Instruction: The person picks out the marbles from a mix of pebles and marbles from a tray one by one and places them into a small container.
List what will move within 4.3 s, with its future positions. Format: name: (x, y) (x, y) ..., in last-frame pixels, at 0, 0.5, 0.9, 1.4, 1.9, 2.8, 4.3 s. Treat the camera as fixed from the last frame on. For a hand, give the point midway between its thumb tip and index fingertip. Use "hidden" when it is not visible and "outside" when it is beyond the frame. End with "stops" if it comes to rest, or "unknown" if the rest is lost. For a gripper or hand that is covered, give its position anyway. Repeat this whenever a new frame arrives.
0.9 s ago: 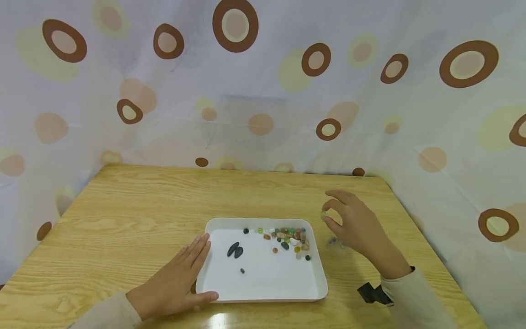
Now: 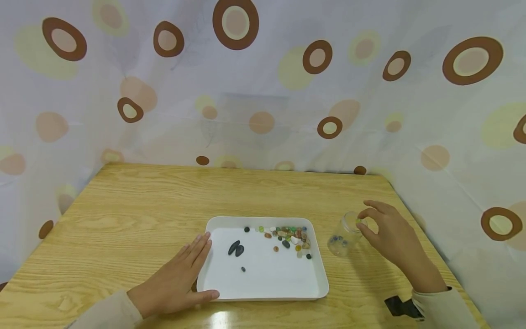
right hand: (360, 221) (359, 220) (357, 220) (352, 217) (310, 212) (268, 226) (269, 230)

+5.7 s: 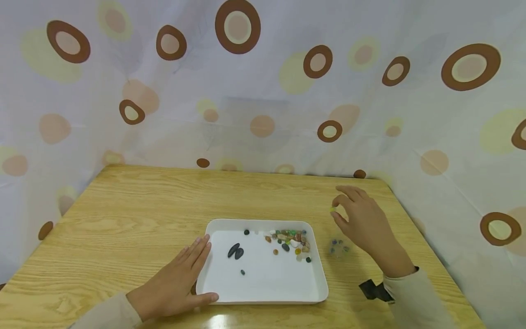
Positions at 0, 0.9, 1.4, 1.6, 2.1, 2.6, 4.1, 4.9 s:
yellow-green glass marble: (333, 209) (358, 224) hidden hidden hidden hidden hidden hidden
right hand: (336, 209) (360, 224) (359, 224) (358, 224) (358, 223) (332, 210) (280, 232) (282, 233)

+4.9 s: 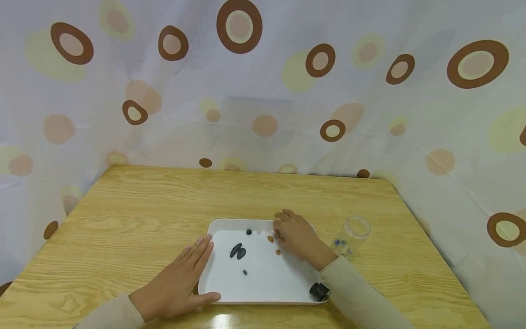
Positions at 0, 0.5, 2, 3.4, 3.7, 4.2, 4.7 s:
greenish clear glass marble: (277, 234) (281, 228) (359, 222) hidden hidden hidden hidden
right hand: (284, 233) (287, 227) (361, 223) (361, 224) (355, 219) (320, 222) (297, 237)

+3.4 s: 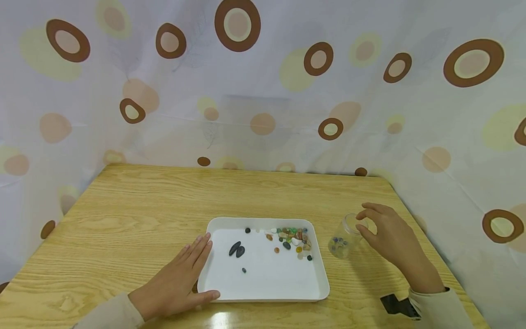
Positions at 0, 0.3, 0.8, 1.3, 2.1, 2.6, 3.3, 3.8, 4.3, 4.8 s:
yellowish clear glass marble: hidden hidden hidden hidden hidden hidden (289, 237) (295, 234) (309, 227) (347, 217)
right hand: (359, 222) (354, 217) (318, 220) (296, 235) (294, 237) (294, 236) (296, 237) (302, 235) (315, 227) (350, 217)

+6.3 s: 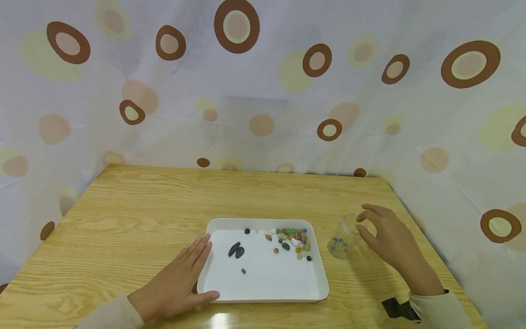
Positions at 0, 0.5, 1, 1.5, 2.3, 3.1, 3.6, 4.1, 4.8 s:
bluish glass marble: hidden hidden hidden hidden hidden hidden (300, 236) (300, 235) (320, 229)
right hand: (359, 223) (358, 223) (343, 218) (316, 226) (306, 235) (307, 234) (307, 234) (308, 237) (325, 229)

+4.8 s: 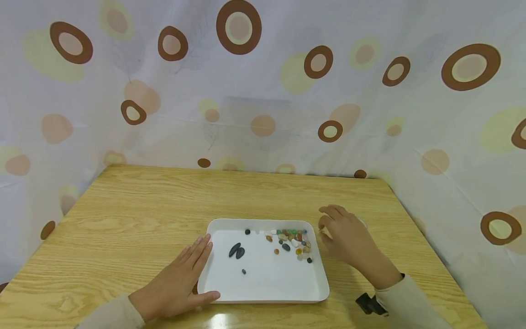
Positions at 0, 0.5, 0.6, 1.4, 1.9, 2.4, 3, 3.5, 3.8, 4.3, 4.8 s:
bluish glass marble: (321, 230) (343, 222) (347, 221) (355, 224) hidden hidden hidden hidden hidden hidden hidden
right hand: (325, 230) (346, 222) (350, 221) (358, 224) (358, 223) (357, 223) (342, 218) (316, 223) (309, 229) stops

